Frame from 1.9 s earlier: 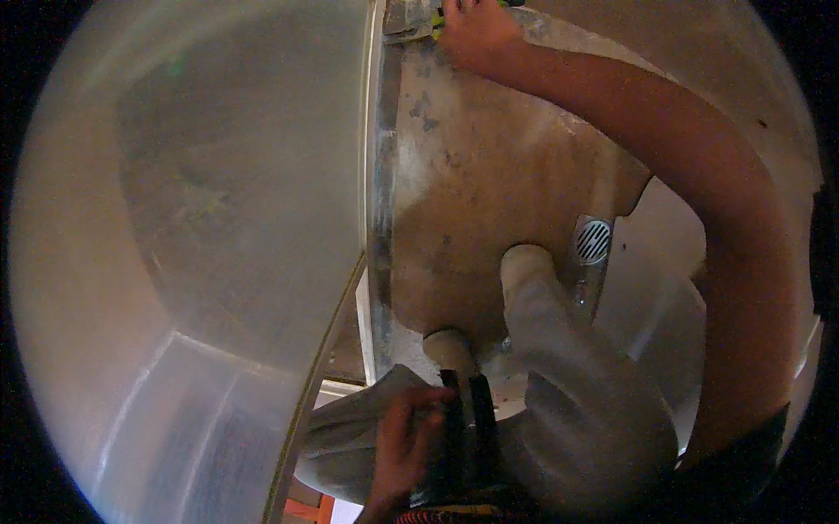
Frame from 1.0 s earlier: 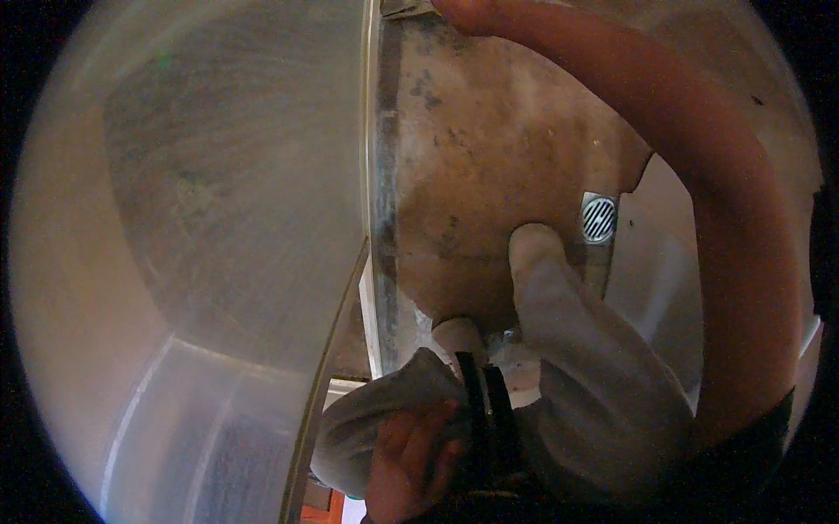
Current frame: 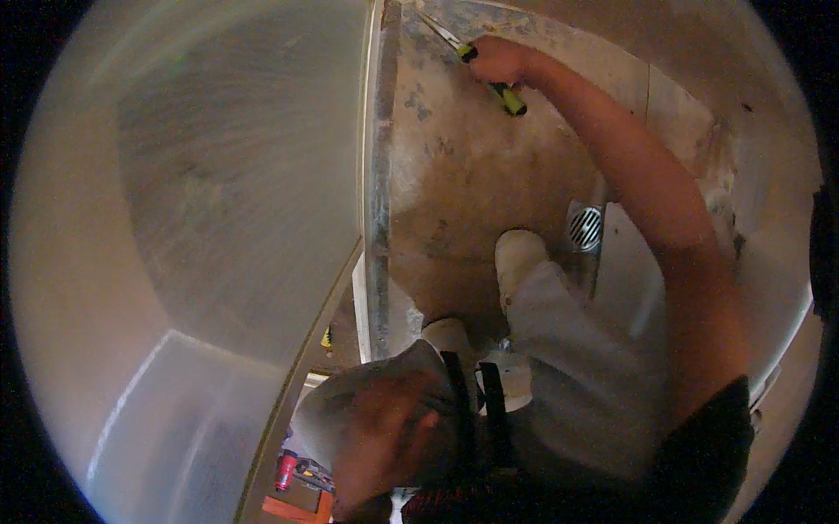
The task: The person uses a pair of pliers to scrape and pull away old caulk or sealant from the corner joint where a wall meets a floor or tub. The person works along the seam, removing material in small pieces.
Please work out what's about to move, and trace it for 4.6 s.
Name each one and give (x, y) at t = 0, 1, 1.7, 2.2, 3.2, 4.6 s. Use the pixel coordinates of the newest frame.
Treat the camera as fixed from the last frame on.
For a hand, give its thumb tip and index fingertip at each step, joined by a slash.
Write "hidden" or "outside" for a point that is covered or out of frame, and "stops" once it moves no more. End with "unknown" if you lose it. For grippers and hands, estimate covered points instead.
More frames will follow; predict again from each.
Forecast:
green and black long-nose pliers: (472, 58) (445, 46) (416, 41) (417, 41) (436, 55) (444, 41)
left hand: (432, 421)/(423, 382) (467, 64)/(477, 42) (425, 99)/(440, 84) (427, 80)/(407, 32) (438, 70)/(426, 21) (445, 52)/(425, 7)
right hand: (468, 77)/(479, 77) (457, 25)/(457, 21) outside outside (452, 100)/(436, 9) (469, 61)/outside

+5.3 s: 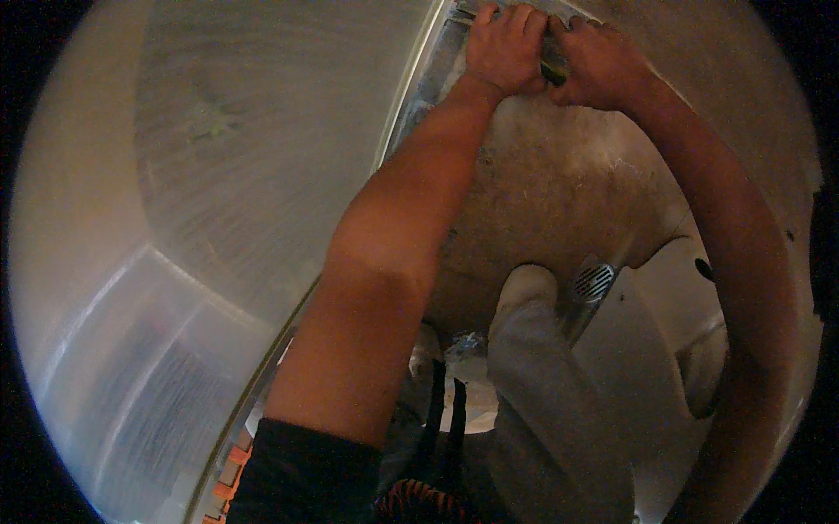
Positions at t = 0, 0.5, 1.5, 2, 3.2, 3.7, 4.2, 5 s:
green and black long-nose pliers: (547, 56) (538, 62) (527, 79) (528, 85) outside (536, 55) (548, 44) outside
left hand: (534, 54)/(536, 17) (538, 55)/(539, 31) (518, 79)/(540, 63) (518, 97)/(555, 52) (564, 0)/outside (522, 62)/(545, 40) (560, 69)/(584, 42) (502, 27)/(506, 3)
right hand: (564, 87)/(554, 23) (541, 83)/(556, 58) (503, 106)/(531, 79) (551, 81)/(566, 66) (580, 4)/outside (534, 80)/(554, 71) (573, 86)/(568, 64) (527, 19)/(532, 3)

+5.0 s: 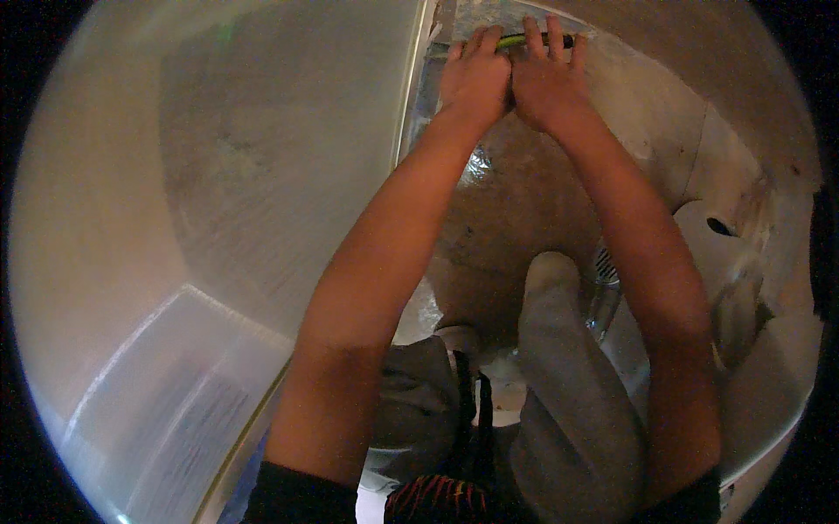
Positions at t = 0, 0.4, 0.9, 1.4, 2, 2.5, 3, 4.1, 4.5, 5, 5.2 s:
green and black long-nose pliers: (498, 50) (507, 48) (489, 65) (488, 85) (499, 82) (498, 88) (489, 91) (476, 89) (476, 85) stops
left hand: (504, 80)/(504, 57) (514, 63)/(511, 47) (501, 86)/(493, 49) (498, 101)/(495, 46) (502, 94)/(498, 43) (498, 97)/(498, 45) (490, 108)/(494, 63) (479, 99)/(471, 50) (480, 95)/(475, 51) (485, 93)/(475, 46) (481, 95)/(470, 45)
right hand: (522, 73)/(524, 55) (529, 73)/(529, 38) (524, 41)/(521, 14) (521, 51)/(520, 39) (514, 64)/(517, 40) (536, 128)/(517, 38) (524, 43)/(517, 39) (486, 139)/(478, 32) (489, 138)/(483, 38) (495, 136)/(483, 31) (485, 126)/(477, 26)

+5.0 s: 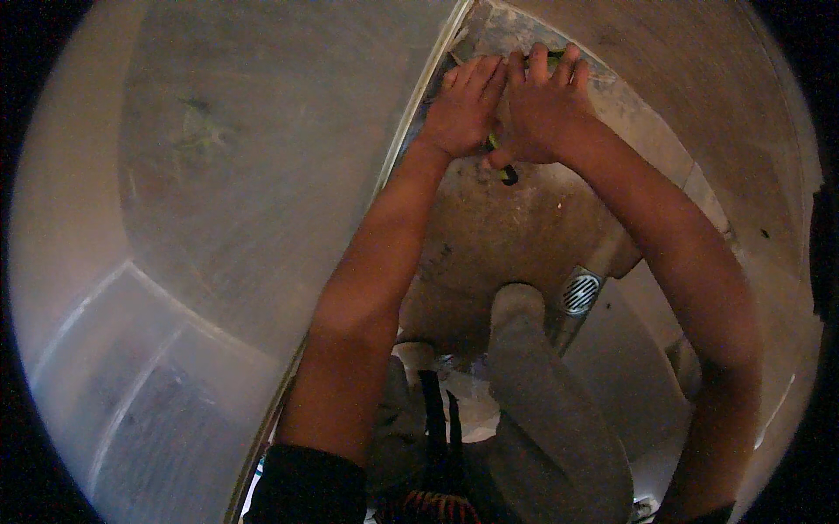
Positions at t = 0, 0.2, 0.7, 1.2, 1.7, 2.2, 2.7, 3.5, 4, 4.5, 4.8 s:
green and black long-nose pliers: (499, 102) (496, 100) (489, 101) (500, 92) (497, 93) (535, 89) (552, 76) (521, 85) (516, 91) (544, 80) (543, 60)
left hand: (496, 113)/(505, 64) (491, 113)/(500, 62) (484, 114)/(493, 57) (482, 119)/(498, 59) (528, 195)/(522, 191) (564, 182)/(552, 193) (598, 134)/(584, 156) (523, 115)/(524, 119) (499, 105)/(529, 128) (524, 95)/(562, 121) (549, 54)/(588, 56)
right hand: (502, 161)/(520, 52) (493, 148)/(515, 45) (493, 186)/(520, 69) (567, 13)/(553, 28) (563, 29)/(554, 42) (601, 25)/(593, 47) (613, 27)/(600, 44) (564, 68)/(571, 61) (525, 78)/(544, 70) (550, 71)/(574, 71) (546, 58)/(570, 53)

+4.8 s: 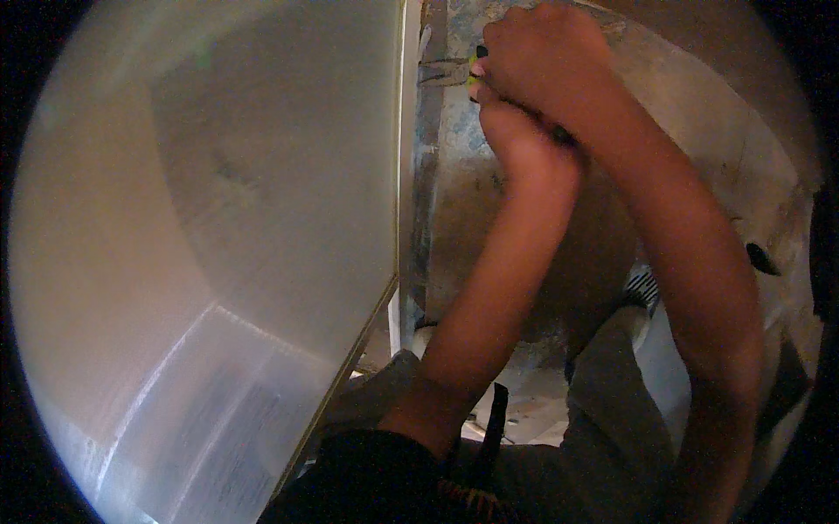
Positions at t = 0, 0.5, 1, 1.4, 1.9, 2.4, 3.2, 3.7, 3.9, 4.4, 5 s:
green and black long-nose pliers: (478, 73) (482, 74) (468, 85) (470, 90) (483, 77) (486, 73) (479, 78) (489, 91) (508, 95) (530, 60) (510, 60)
left hand: (480, 67)/(516, 58) (492, 70)/(514, 68) (465, 88)/(488, 77) (458, 88)/(476, 85) (498, 72)/(503, 52) (496, 70)/(502, 61) (496, 69)/(498, 53) (491, 75)/(504, 71) (511, 86)/(530, 83) (550, 146)/(545, 150) (425, 337)/(430, 324)
right hand: (485, 69)/(516, 52) (489, 76)/(500, 39) (523, 134)/(498, 75) (520, 125)/(497, 82) (539, 118)/(509, 70) (517, 96)/(506, 33) (520, 120)/(507, 85) (525, 122)/(513, 87) (523, 126)/(528, 97) (553, 77)/(545, 57) (533, 83)/(526, 56)

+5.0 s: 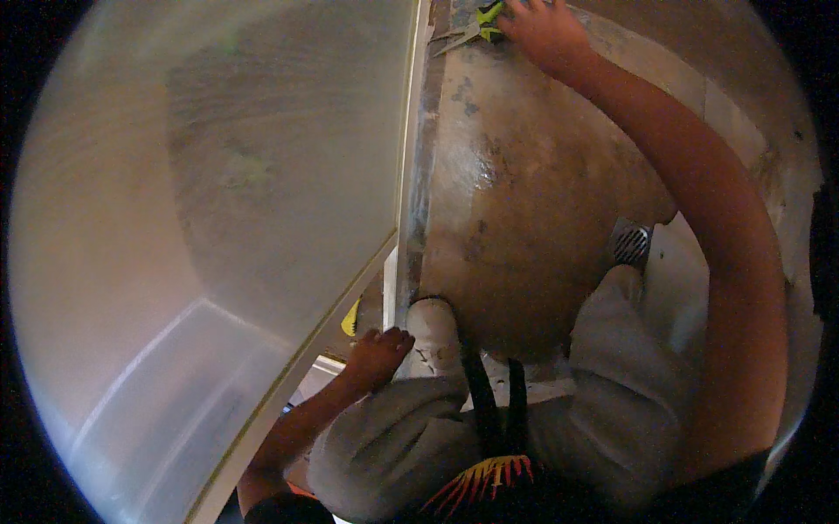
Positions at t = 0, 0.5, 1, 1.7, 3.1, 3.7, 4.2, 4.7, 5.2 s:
green and black long-nose pliers: (492, 22) (481, 29) (491, 32) (492, 58) (537, 58) (487, 45) (476, 68) (489, 42) (475, 56)
left hand: (406, 357)/(411, 341) (392, 372)/(397, 355) (368, 374)/(372, 359) (371, 377)/(373, 362) (372, 368)/(373, 356) (480, 209)/(478, 192) (474, 76)/(496, 65) (476, 65)/(500, 67) (464, 79)/(498, 91)
right hand: (518, 43)/(508, 20) (517, 43)/(514, 26) (516, 44)/(523, 32) (515, 70)/(520, 55) (550, 75)/(543, 72) (492, 52)/(492, 25) (493, 102)/(486, 68) (525, 18)/(528, 13) (498, 32)/(502, 20)

